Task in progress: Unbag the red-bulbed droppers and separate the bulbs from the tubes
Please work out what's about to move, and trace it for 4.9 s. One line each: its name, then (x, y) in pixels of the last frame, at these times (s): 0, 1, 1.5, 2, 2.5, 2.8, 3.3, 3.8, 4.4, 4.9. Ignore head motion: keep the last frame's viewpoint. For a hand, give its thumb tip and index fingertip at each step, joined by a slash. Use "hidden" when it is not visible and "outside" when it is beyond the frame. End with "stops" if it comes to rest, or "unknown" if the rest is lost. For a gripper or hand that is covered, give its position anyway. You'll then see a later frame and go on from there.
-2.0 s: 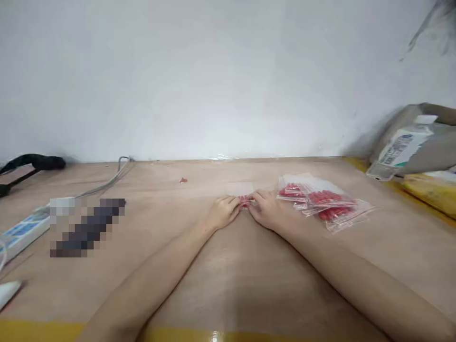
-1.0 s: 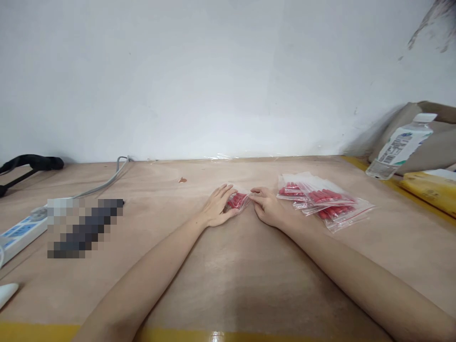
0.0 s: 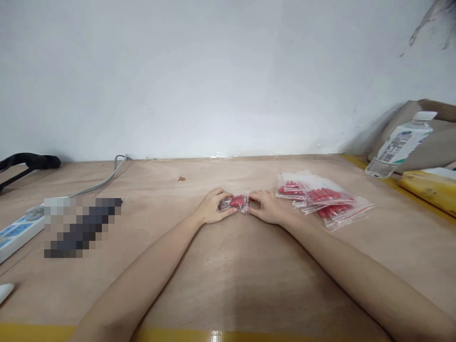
clear zip bag: (234, 202) (235, 203) (233, 203) (234, 201) (218, 190) (220, 190) (221, 190) (228, 195) (226, 205) (226, 212)
bunch of red-bulbed droppers: (237, 202) (241, 202) (249, 203) (254, 199) (268, 187) (255, 196) (247, 198) stops
red-bulbed dropper: hidden hidden hidden (236, 199) (217, 187) (217, 187) (218, 187) (228, 191) (227, 201) (230, 207)
left hand: (236, 209)/(235, 197) (235, 204)/(238, 196) (235, 205)/(238, 197) (234, 203)/(235, 194) (218, 193)/(213, 186) (219, 193)/(215, 187) (219, 193)/(215, 187) (231, 202)/(228, 190) (223, 209)/(226, 199) (224, 217)/(229, 203)
right hand: (244, 208)/(242, 202) (250, 203)/(248, 201) (242, 211)/(244, 208) (249, 206)/(248, 197) (264, 187)/(263, 186) (250, 201)/(251, 199) (258, 192)/(256, 188) (250, 199)/(252, 194) (251, 202)/(248, 202) (237, 209)/(237, 209)

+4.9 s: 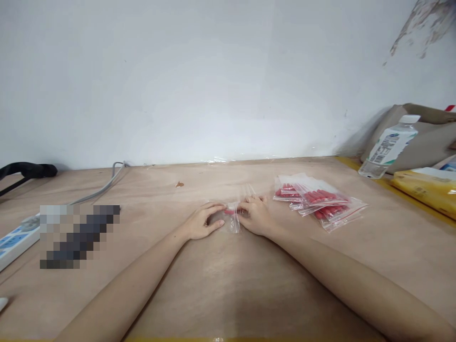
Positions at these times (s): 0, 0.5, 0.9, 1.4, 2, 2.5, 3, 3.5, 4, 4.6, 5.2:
clear zip bag: (225, 217) (195, 197) (189, 195) (179, 197) (173, 205) stops
clear zip bag: (316, 193) (316, 193) (316, 193) (316, 193) (289, 179) (221, 228) (226, 224) (227, 229) stops
red-bulbed dropper: (229, 212) (262, 185) (260, 196) stops
bunch of red-bulbed droppers: hidden hidden hidden hidden hidden (230, 215) (236, 225) (233, 231) (234, 235) (234, 235) (232, 226)
left hand: (223, 221)/(228, 207) (199, 202)/(190, 204) (195, 202)/(196, 196) (190, 195)/(187, 189) (212, 205)/(211, 198) (211, 200)/(213, 197) (241, 228)/(244, 208) (236, 227)/(246, 214) (234, 228)/(250, 229) (238, 225)/(243, 230) (230, 215)/(238, 214)
right hand: (236, 213)/(236, 213) (264, 188)/(265, 186) (260, 197)/(262, 200) (292, 187)/(291, 185) (285, 180)/(281, 179) (226, 239)/(222, 233) (248, 217)/(248, 219) (250, 230)/(246, 226) (248, 232)/(249, 237) (250, 227)/(243, 229) (253, 226)/(245, 224)

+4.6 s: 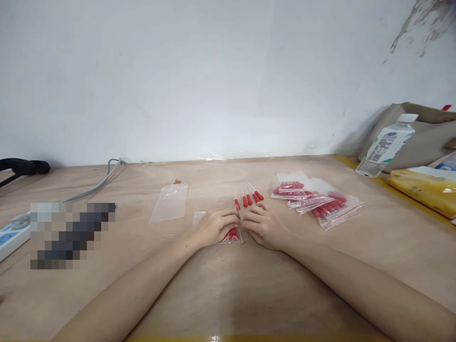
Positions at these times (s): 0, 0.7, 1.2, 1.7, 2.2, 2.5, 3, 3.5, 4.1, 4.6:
bunch of red-bulbed droppers: (231, 233) (229, 224) (229, 223) (230, 225) (229, 225) (231, 225) (240, 226) (254, 210) (261, 187) (255, 194)
left hand: (236, 223)/(240, 228) (227, 213)/(236, 212) (227, 236)/(228, 211) (229, 236)/(230, 214) (228, 235)/(230, 214) (228, 236)/(230, 215) (228, 236)/(230, 215) (227, 235)/(229, 215) (221, 232)/(223, 214) (238, 203)/(236, 194)
right hand: (247, 225)/(240, 228) (251, 224)/(242, 222) (238, 227)/(241, 227) (236, 240)/(233, 222) (235, 238)/(235, 225) (235, 240)/(236, 227) (244, 235)/(242, 228) (257, 216)/(254, 210) (262, 187)/(257, 186) (250, 196)/(249, 196)

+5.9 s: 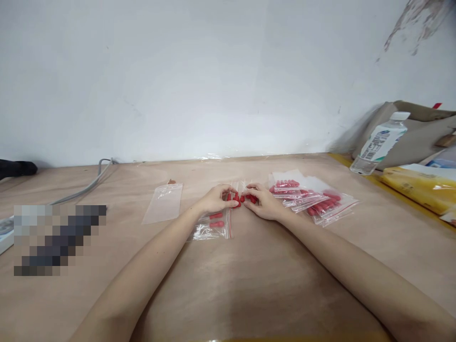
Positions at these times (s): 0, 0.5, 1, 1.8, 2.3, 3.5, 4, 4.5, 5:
clear zip bag: (211, 226) (211, 226) (211, 226) (214, 231) (216, 228) (211, 228) (206, 231) (167, 202) (169, 203)
clear zip bag: (286, 182) (286, 182) (286, 182) (286, 182) (286, 182) (286, 182) (286, 182) (285, 183) (285, 170)
bunch of red-bulbed droppers: (215, 220) (215, 220) (215, 220) (220, 228) (233, 218) (246, 197) stops
left hand: (239, 204)/(238, 194) (240, 204)/(239, 194) (222, 201)/(224, 195) (219, 245)/(224, 213) (213, 234)/(224, 217) (216, 227)/(221, 211) (202, 216)/(196, 202) (163, 194)/(156, 189) (166, 191)/(161, 184)
right hand: (246, 202)/(241, 196) (252, 200)/(244, 200) (248, 198)/(246, 195) (225, 237)/(226, 223) (236, 224)/(232, 218) (250, 198)/(237, 196) (254, 191)/(252, 192) (286, 193)/(282, 186) (292, 167)/(289, 166)

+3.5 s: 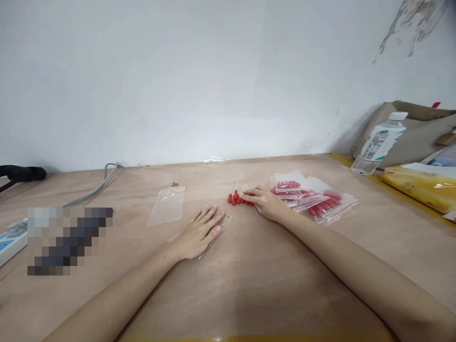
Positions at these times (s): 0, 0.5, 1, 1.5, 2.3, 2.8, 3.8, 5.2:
clear zip bag: (214, 229) (209, 232) (171, 204) (173, 204) (168, 207) stops
clear zip bag: (288, 183) (288, 183) (286, 184) (285, 171) (220, 235) (220, 234) (220, 231) (218, 228)
bunch of red-bulbed droppers: hidden hidden hidden (282, 167) (223, 225) (227, 227) stops
left hand: (219, 227)/(224, 212) (205, 217)/(199, 204) (167, 196)/(160, 192) (170, 193)/(165, 187) (225, 223)/(230, 215) (232, 218)/(241, 214) (233, 218)/(239, 217) unknown
right hand: (252, 199)/(239, 197) (256, 192)/(253, 193) (287, 194)/(283, 187) (292, 167)/(289, 167) (239, 217)/(230, 216) (240, 225)/(240, 225) (242, 223)/(240, 221) (243, 222)/(240, 226)

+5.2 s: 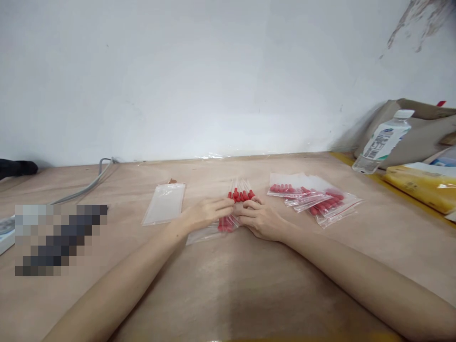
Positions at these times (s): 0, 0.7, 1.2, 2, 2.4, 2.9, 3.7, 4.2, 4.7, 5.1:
clear zip bag: (217, 227) (225, 223) stops
bunch of red-bulbed droppers: (226, 223) (229, 218) (229, 216) (238, 216) (258, 193) (264, 188) (256, 191) stops
bunch of red-bulbed droppers: hidden hidden hidden (231, 227) (231, 227) (231, 227) (231, 227) (232, 221) (236, 215) (245, 212)
right hand: (243, 221)/(240, 225) (238, 215)/(234, 219) (232, 224)/(229, 212) (238, 224)/(238, 218) (262, 194)/(259, 188) (269, 187)/(258, 183) (260, 194)/(258, 189) (235, 231)/(235, 225) (240, 222)/(235, 215) (237, 214)/(240, 210)

